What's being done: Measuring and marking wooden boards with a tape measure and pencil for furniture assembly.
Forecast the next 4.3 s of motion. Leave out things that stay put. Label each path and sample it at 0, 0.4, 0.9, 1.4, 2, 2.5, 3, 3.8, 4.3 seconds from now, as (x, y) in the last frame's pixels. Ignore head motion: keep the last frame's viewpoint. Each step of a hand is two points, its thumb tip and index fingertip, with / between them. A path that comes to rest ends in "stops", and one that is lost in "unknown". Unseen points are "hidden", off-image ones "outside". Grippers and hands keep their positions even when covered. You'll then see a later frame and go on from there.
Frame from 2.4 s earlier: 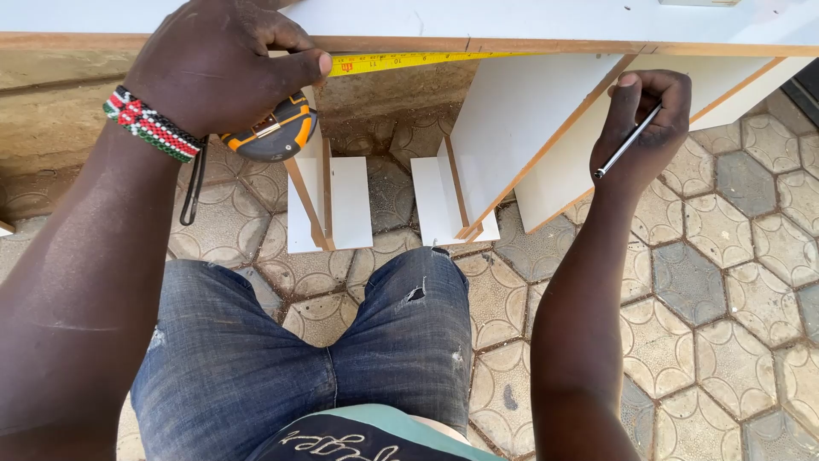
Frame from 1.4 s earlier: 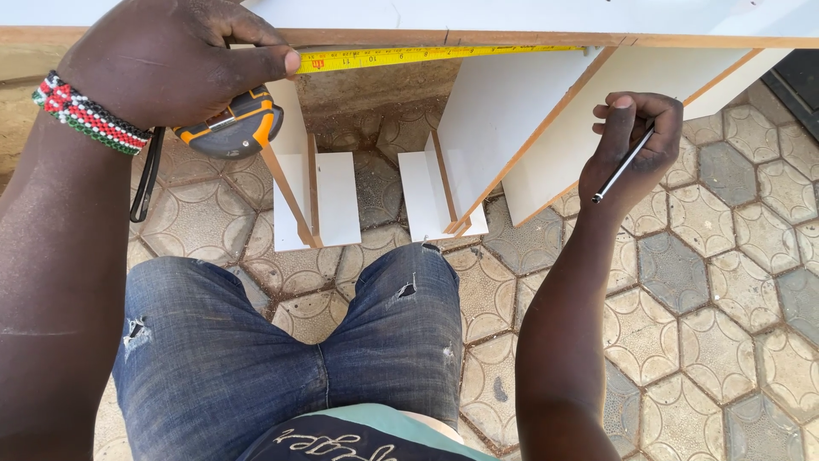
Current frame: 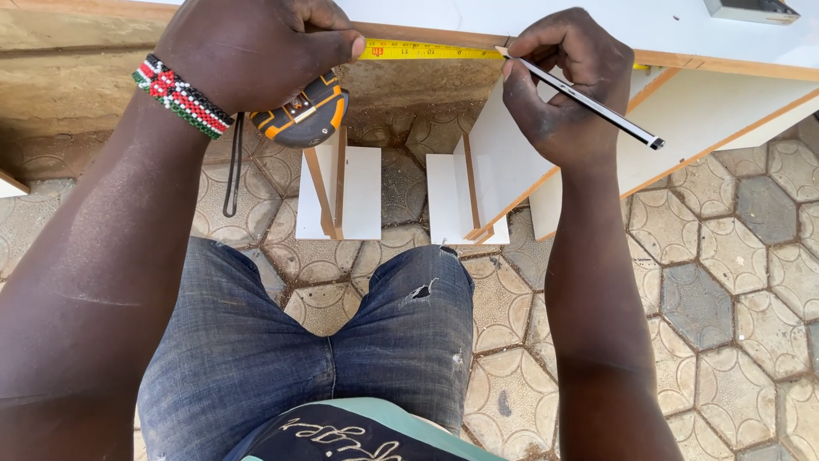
orange and black tape measure: (303, 114) (303, 115) (304, 116) (299, 120) (301, 121) (301, 125) (291, 122) (257, 113) (80, 120)
black and white striped pencil: (580, 97) (576, 91) (577, 90) (573, 95) (579, 87) (580, 87) (632, 92) (667, 132) (525, 151)
left hand: (355, 41)/(349, 40) (355, 42)/(346, 40) (355, 43)/(351, 40) (354, 49)/(345, 43) (357, 51)/(346, 46) (354, 50)/(342, 43) (354, 54)/(343, 53) (330, 53)/(319, 60) (136, 24)/(127, 34)
right hand: (515, 63)/(517, 57) (509, 61)/(506, 55) (509, 61)/(505, 59) (506, 61)/(503, 58) (505, 53)/(508, 49) (506, 47)/(513, 47) (546, 58)/(561, 57) (650, 86)/(657, 90) (503, 87)/(524, 86)

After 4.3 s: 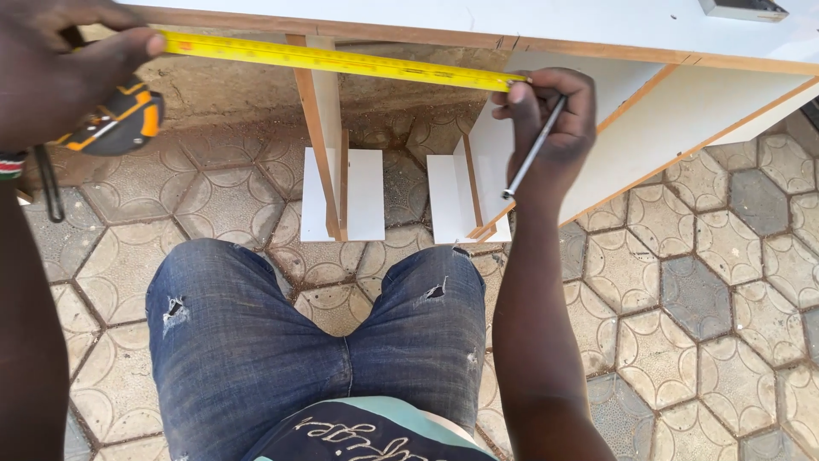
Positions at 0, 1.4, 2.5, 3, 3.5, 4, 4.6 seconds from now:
orange and black tape measure: (115, 123) (96, 121) (77, 117) (80, 116) (74, 116) stops
black and white striped pencil: (537, 143) (504, 128) (491, 125) (491, 123) (492, 124) (489, 120) (494, 127)
left hand: (161, 31)/(150, 41) (140, 33)/(133, 49) (122, 30)/(111, 39) (124, 28)/(119, 37) (123, 28)/(117, 39) (123, 32)/(118, 49) (123, 34)/(119, 47)
right hand: (515, 83)/(535, 81) (498, 63)/(509, 66) (484, 58)/(495, 61) (483, 58)/(493, 62) (481, 60)/(493, 65) (476, 71)/(496, 62) (489, 59)/(492, 63)

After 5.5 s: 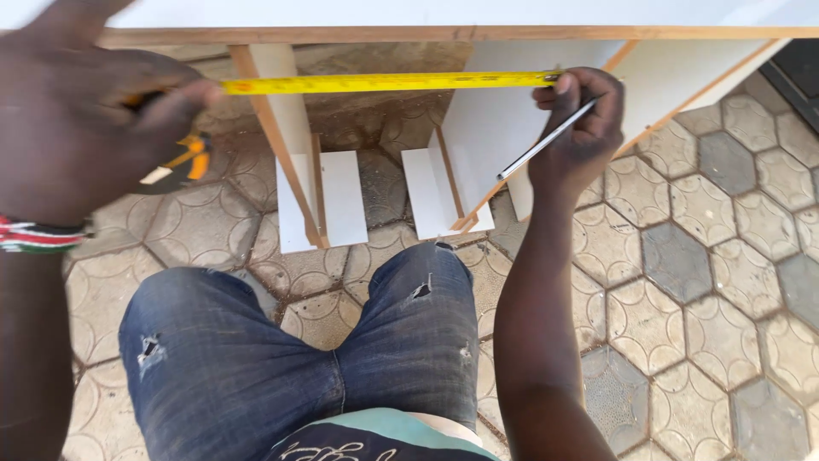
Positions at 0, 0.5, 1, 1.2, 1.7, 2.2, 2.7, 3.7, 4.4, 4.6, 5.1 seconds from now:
orange and black tape measure: (175, 161) (327, 121) (503, 102) (494, 103) (494, 115) (493, 120) (495, 124) (502, 116) (242, 129) (244, 127) (229, 128)
black and white striped pencil: (550, 137) (632, 110) (770, 68) (768, 64) (803, 93) (727, 83) (697, 82) (749, 165) (675, 120) (669, 126) (630, 120)
left hand: (213, 76)/(198, 74) (372, 52)/(347, 45) (564, 27)/(544, 34) (538, 27)/(538, 29) (514, 59)/(537, 51) (525, 57)/(543, 45) (533, 56)/(550, 44) (553, 57)/(534, 60) (311, 49)/(288, 64) (304, 47)/(284, 64) (275, 47)/(268, 52)
right hand: (570, 75)/(568, 77) (659, 59)/(653, 62) (789, 49)/(778, 57) (787, 44)/(782, 44) outside/(815, 60) (646, 43)/(661, 43) (634, 46)/(645, 44) (770, 97)/(755, 85) (643, 64)/(652, 60) (639, 75)/(640, 60) (601, 61)/(615, 56)

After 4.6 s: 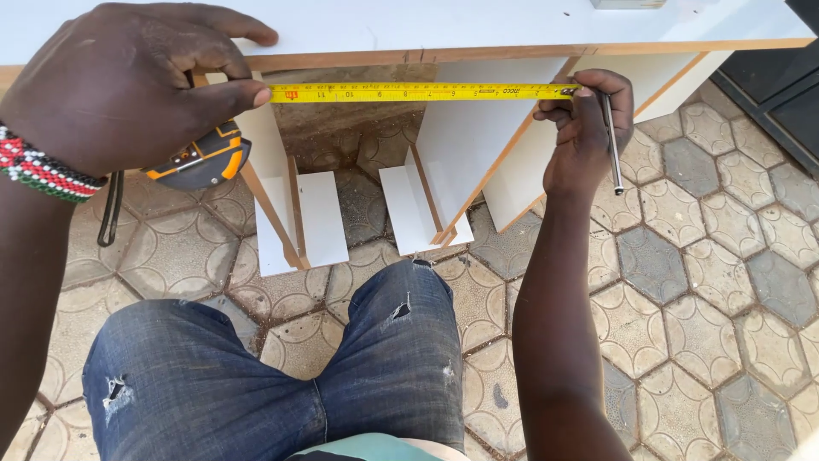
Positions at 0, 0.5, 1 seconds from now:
orange and black tape measure: (200, 158) (185, 159) outside
black and white striped pencil: (612, 140) (576, 135) (449, 138)
left hand: (256, 79)/(238, 96) (228, 81)/(222, 86) (31, 95)/(7, 99)
right hand: (580, 94)/(580, 81) (543, 83)/(557, 77) (416, 82)/(424, 78)

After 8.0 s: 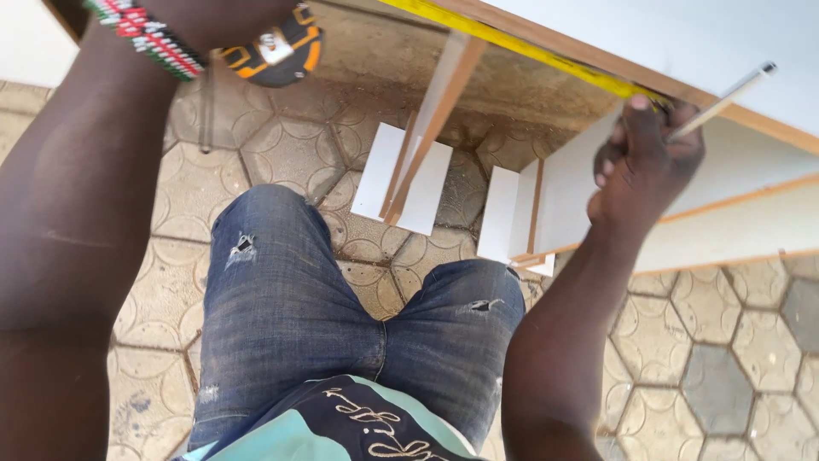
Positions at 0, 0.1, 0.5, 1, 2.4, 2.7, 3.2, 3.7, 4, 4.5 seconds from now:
orange and black tape measure: (275, 51) (286, 59) (493, 140) (489, 138) (486, 135) (485, 134) (616, 182) (643, 185) stops
black and white striped pencil: (710, 110) (724, 134) outside outside outside outside outside outside outside outside
right hand: (636, 99)/(643, 129) (662, 118)/(659, 120) outside outside outside outside outside outside outside outside

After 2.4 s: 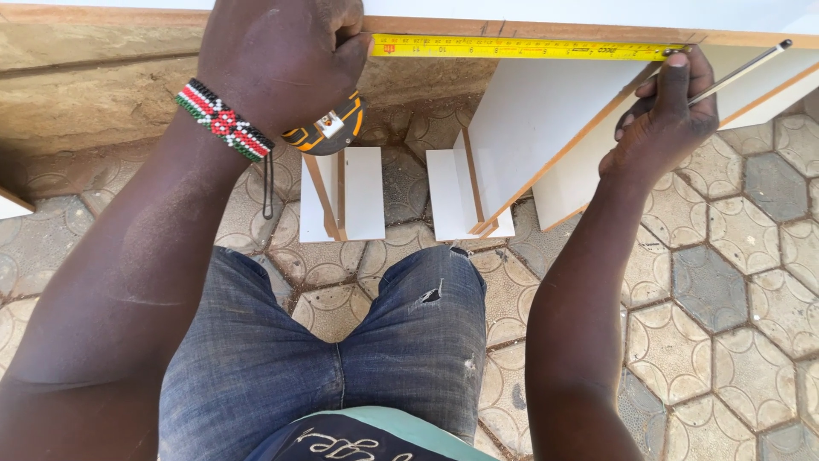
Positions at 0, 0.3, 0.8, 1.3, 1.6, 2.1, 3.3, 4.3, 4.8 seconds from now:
orange and black tape measure: (326, 125) (322, 125) (479, 127) (518, 120) (520, 123) (520, 124) (497, 131) (337, 129) (338, 132)
black and white striped pencil: (729, 79) (726, 78) outside outside outside outside outside (720, 85) (721, 84)
left hand: (351, 34)/(337, 42) (350, 31)/(332, 48) (559, 43)/(522, 63) (558, 58)/(566, 55) (555, 57)/(562, 56) (559, 62)/(568, 56) (541, 61)/(535, 68) (357, 31)/(332, 53) (360, 36)/(338, 50)
right hand: (681, 61)/(677, 44) (676, 59)/(670, 47) (810, 104)/(804, 87) outside outside outside/(815, 62) outside/(818, 75) (692, 67)/(674, 67) (690, 65)/(678, 61)

